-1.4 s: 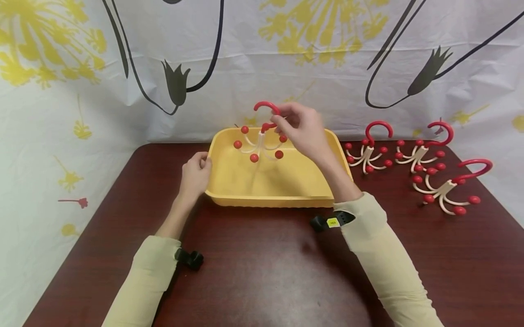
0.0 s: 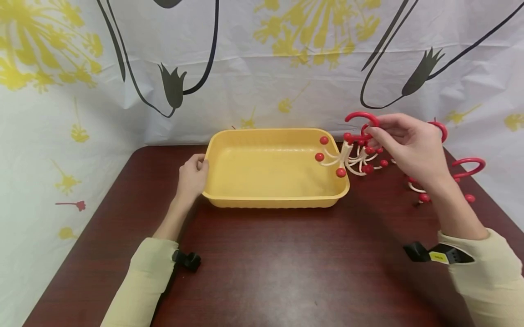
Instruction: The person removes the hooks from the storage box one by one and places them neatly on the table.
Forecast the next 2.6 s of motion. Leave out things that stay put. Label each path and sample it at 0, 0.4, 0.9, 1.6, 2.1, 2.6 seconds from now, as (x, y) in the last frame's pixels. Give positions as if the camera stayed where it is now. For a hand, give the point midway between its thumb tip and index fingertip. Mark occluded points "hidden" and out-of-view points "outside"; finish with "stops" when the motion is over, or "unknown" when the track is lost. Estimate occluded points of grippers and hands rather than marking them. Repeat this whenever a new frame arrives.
red and cream multi-prong hook: (347, 148) (370, 157) (384, 168) (382, 184) stops
right hand: (375, 130) (402, 137) (413, 153) (409, 168) stops

